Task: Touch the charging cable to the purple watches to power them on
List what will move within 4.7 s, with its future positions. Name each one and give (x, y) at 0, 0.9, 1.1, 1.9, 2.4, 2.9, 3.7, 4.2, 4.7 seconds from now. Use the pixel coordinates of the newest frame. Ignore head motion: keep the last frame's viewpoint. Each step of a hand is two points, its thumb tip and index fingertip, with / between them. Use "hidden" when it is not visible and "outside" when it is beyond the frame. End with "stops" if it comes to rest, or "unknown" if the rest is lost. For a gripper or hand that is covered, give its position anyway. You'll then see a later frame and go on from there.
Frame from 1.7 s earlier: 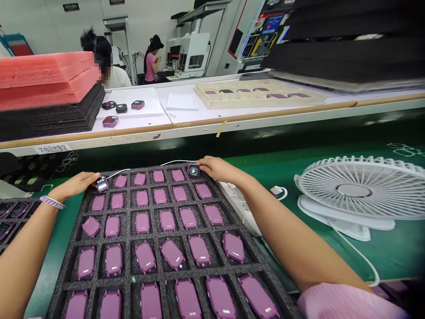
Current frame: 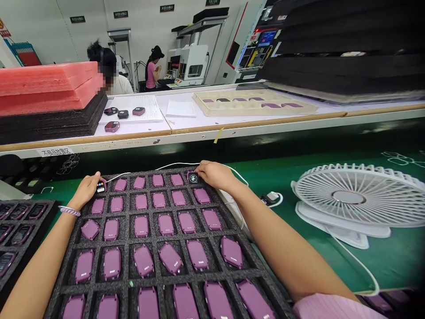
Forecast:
white charging cable: (176, 163) (169, 166) (167, 166) (172, 158) (170, 165) (190, 168) (179, 163) (183, 160) (185, 164)
white charging cable: (195, 171) (180, 179) (177, 172) (176, 174) (170, 171) (158, 174) (158, 174) (159, 175) (188, 172)
left hand: (101, 172)/(105, 186) (101, 175)/(106, 185) (103, 179)/(106, 186) (121, 189)/(127, 181) (121, 175)/(122, 181) (123, 176)/(125, 182) (131, 175)/(131, 175) (140, 184)/(143, 178) (137, 174)/(135, 182)
right hand: (199, 171)/(195, 175) (184, 178)/(181, 180) (182, 174)/(178, 177) (180, 175)/(179, 180) (175, 171)/(174, 174) (163, 174)/(160, 178) (163, 176)/(160, 179) (163, 176)/(160, 180) (195, 173)/(189, 175)

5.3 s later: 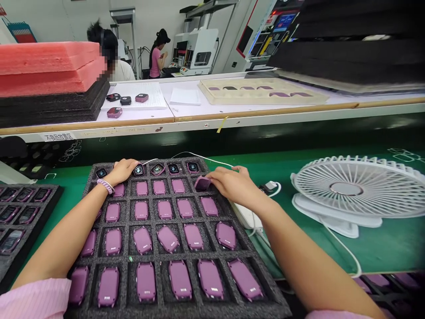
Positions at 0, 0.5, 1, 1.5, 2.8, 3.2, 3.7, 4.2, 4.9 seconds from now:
white charging cable: (193, 153) (151, 160) (151, 160) (147, 163) (166, 159) (182, 154) (169, 168) (171, 167) (167, 156)
white charging cable: (207, 178) (209, 175) (194, 165) (144, 166) (167, 186) (176, 185) (201, 196) (201, 196) (166, 192)
left hand: (137, 161)/(140, 166) (138, 162)/(137, 170) (137, 163)/(138, 170) (139, 163)/(140, 171) (139, 160)/(139, 163) (153, 157)/(151, 162) (158, 170)/(155, 172) (104, 180)/(103, 182) (100, 196)/(103, 193)
right hand: (212, 179)/(204, 180) (210, 177)/(206, 183) (198, 165)/(195, 170) (158, 165)/(156, 167) (185, 180)/(180, 180) (185, 181)/(179, 179) (174, 164)/(173, 150) (202, 155)/(199, 148) (184, 180)/(185, 185)

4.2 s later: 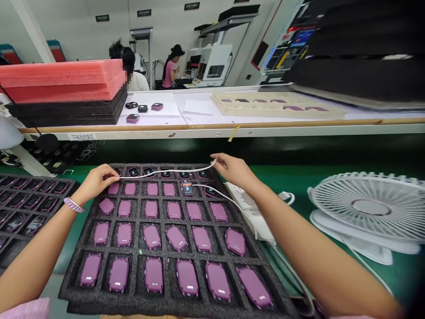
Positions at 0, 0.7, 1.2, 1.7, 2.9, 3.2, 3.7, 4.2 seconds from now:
white charging cable: (183, 171) (179, 160) (180, 159) (180, 159) (187, 156) stops
white charging cable: (219, 192) (183, 185) (185, 185) (149, 192) (209, 197) (201, 192) (141, 182) (145, 177)
left hand: (121, 177)/(118, 180) (114, 192)/(116, 190) (113, 178)/(114, 182) (117, 180)/(112, 187) (134, 183)/(135, 180) (133, 176)/(134, 184) (133, 177)/(129, 189) (131, 179)/(133, 188)
right hand: (214, 162)/(212, 155) (195, 185)/(196, 190) (199, 178)/(198, 184) (178, 187)/(175, 191) (178, 184)/(177, 189) (181, 176)/(180, 182) (162, 185)/(159, 190) (160, 185)/(155, 187)

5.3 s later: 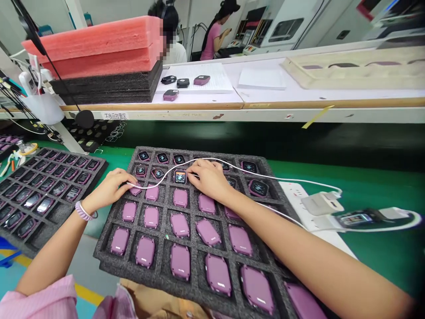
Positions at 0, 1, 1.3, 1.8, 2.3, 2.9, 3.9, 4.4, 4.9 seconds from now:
white charging cable: (219, 160) (222, 154) (217, 155) (228, 159) (228, 162) (216, 154) (226, 159) (229, 158) (234, 151)
white charging cable: (276, 212) (278, 203) (280, 220) (284, 207) (283, 207) (280, 203) (238, 197) stops
purple smartwatch: (152, 192) (152, 192) (152, 192) (152, 192) (152, 192) (152, 192) (152, 192) (153, 190) (154, 178)
left hand: (135, 184)/(136, 186) (141, 184)/(137, 186) (138, 181)/(131, 182) (139, 189)/(138, 192) (133, 186)/(131, 188) (136, 186)/(136, 178) (139, 179)/(133, 187) (151, 194)/(152, 194) (157, 178)/(152, 179)
right hand: (188, 173)/(185, 174) (281, 198)/(275, 205) (296, 221)/(281, 220) (286, 211)/(279, 212) (284, 213)/(275, 210) (287, 204)/(273, 205) (245, 197)/(237, 200) stops

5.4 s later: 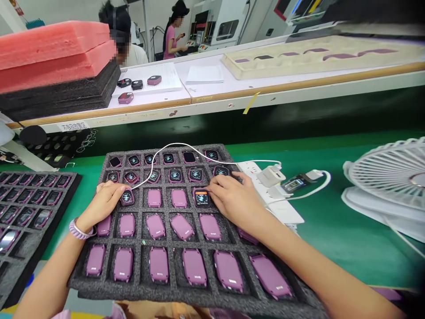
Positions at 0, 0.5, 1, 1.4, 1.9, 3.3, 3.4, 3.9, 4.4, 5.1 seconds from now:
white charging cable: (189, 146) (187, 148) (187, 148) (189, 148) (189, 148) (203, 145) (203, 143) (202, 142) (202, 143) (201, 145)
white charging cable: (206, 189) (184, 202) (184, 190) (183, 189) (182, 191) (271, 235) (275, 224) (259, 215) (259, 216) (226, 232)
purple smartwatch: (154, 198) (154, 198) (154, 198) (154, 198) (154, 198) (154, 185) (150, 191) (153, 196) stops
purple smartwatch: (210, 227) (210, 227) (210, 227) (210, 227) (210, 227) (210, 227) (210, 227) (210, 227) (210, 227) (220, 236)
purple smartwatch: (248, 235) (248, 235) (248, 235) hidden hidden (262, 240) (264, 236) (250, 227) (250, 229) hidden
left hand: (127, 187)/(132, 191) (128, 187)/(132, 193) (128, 187)/(132, 195) (128, 187)/(131, 195) (128, 187)/(131, 197) (158, 187)/(154, 185) (157, 184)/(155, 184) (157, 185)/(155, 192) stops
right hand: (214, 187)/(210, 193) (191, 197)/(193, 206) (186, 189)/(182, 193) (187, 190)/(184, 194) (187, 190)/(186, 195) (284, 237)/(272, 240) (285, 230)/(271, 232) (270, 217)/(257, 219) (269, 215)/(263, 224) (236, 227)/(229, 234)

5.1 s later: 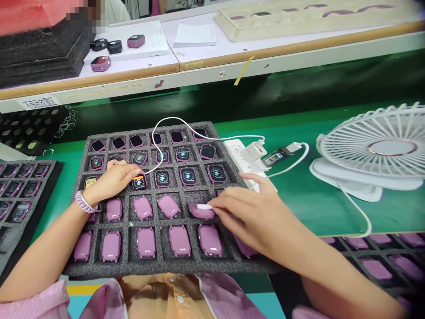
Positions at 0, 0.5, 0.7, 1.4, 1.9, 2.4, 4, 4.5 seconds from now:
white charging cable: (185, 122) (175, 129) (168, 160) (168, 153) (169, 151) (169, 156) (167, 135) (169, 140)
white charging cable: (207, 207) (199, 192) (200, 194) (201, 195) (181, 204) (170, 195) (172, 191) (171, 195)
purple smartwatch: (201, 211) (196, 204) (197, 204) (196, 205) (193, 211) hidden hidden hidden
left hand: (140, 171)/(140, 179) (105, 151)/(104, 150) (65, 192)/(66, 190) (87, 211)/(87, 200) (84, 207)/(94, 204) (87, 205)/(95, 210) (117, 203)/(122, 197) (110, 201)/(119, 200)
right hand: (216, 201)/(209, 208) (206, 192)/(201, 194) (205, 195)/(201, 195) (205, 193)/(201, 197) (193, 194)/(188, 201) (175, 193)/(175, 200) (178, 193)/(177, 197) (175, 192)/(175, 197)

